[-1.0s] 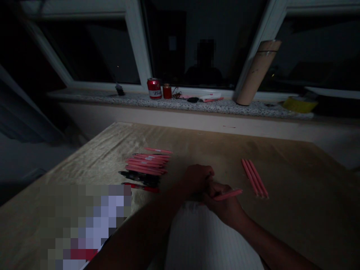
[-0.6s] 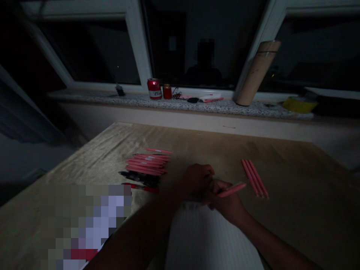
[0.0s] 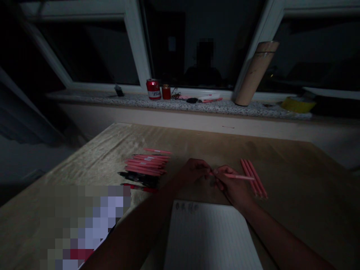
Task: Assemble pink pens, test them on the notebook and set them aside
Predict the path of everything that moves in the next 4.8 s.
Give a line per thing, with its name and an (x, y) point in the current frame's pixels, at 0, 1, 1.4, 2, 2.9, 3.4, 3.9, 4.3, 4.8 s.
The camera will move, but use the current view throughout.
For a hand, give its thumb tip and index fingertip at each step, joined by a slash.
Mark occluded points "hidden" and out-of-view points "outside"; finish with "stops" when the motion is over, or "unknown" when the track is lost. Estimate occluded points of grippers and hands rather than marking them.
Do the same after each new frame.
pink pen: (235, 176) (225, 169) (225, 169) (224, 169) (209, 183) (217, 182) (217, 182) (235, 170) (264, 174)
left hand: (212, 172)/(211, 174) (206, 164)/(205, 166) (206, 164)/(205, 166) (203, 162)/(204, 164) (203, 161)/(205, 161) (206, 165)/(206, 162) (206, 163)/(206, 161) (214, 171)/(214, 170) (246, 183)/(247, 180)
right hand: (215, 172)/(217, 175) (248, 160)/(229, 169) (251, 159)/(231, 170) (252, 160)/(229, 171) (208, 182)/(210, 185) (222, 179)/(221, 183) (217, 183)/(217, 186) (235, 170)/(237, 174) (264, 175)/(267, 180)

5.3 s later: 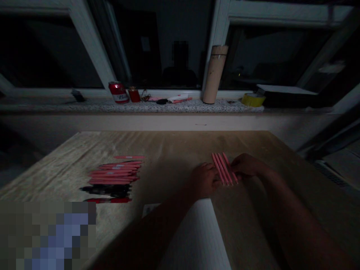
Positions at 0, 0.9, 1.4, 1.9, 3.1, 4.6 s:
left hand: (221, 184)/(221, 177) (222, 184)/(221, 178) (221, 184)/(221, 179) (221, 183)/(221, 180) (195, 177)/(195, 175) unknown
right hand: (232, 171)/(235, 175) (231, 172)/(231, 175) (231, 172)/(230, 174) (231, 172)/(231, 174) (216, 167)/(218, 169) (122, 188)/(127, 187)

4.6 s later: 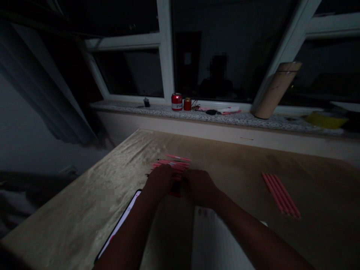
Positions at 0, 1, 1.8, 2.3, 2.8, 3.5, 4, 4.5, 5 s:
pink pen: hidden (232, 173) (222, 169) (221, 176) (221, 175) (231, 168) (222, 170) (238, 170) (242, 171)
right hand: (181, 180)/(181, 181) (226, 184)/(222, 184) (211, 207)/(205, 207) unknown

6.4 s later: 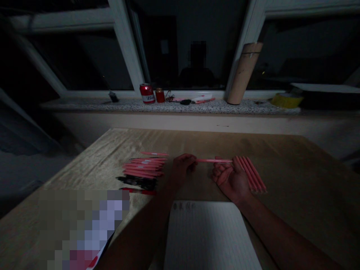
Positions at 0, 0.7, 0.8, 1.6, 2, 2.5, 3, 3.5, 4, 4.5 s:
pink pen: (214, 160) (213, 161) (213, 161) (214, 161) (213, 163) (209, 170) stops
left hand: (194, 159)/(195, 160) (191, 157)/(195, 159) (190, 157)/(195, 160) (193, 159)/(195, 160) (194, 162)/(194, 162) (196, 170)/(197, 168) (197, 167)/(197, 169) (198, 166)/(195, 173) stops
right hand: (232, 158)/(221, 158) (230, 159)/(222, 159) (231, 159)/(222, 158) (234, 158)/(221, 159) (217, 163)/(218, 163) (209, 172)/(209, 172) (210, 172)/(207, 170) stops

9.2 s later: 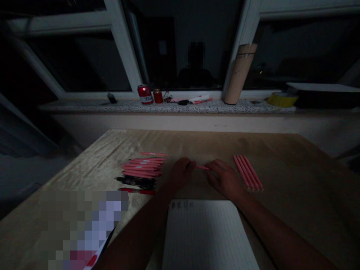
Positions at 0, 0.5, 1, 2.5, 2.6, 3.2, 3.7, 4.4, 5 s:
left hand: (195, 163)/(191, 170) (195, 164)/(192, 170) (196, 165)/(193, 170) (197, 165)/(193, 172) (197, 165)/(193, 172) (197, 165)/(192, 173) (196, 166)/(192, 172) (195, 166)/(193, 170) (199, 158)/(197, 161)

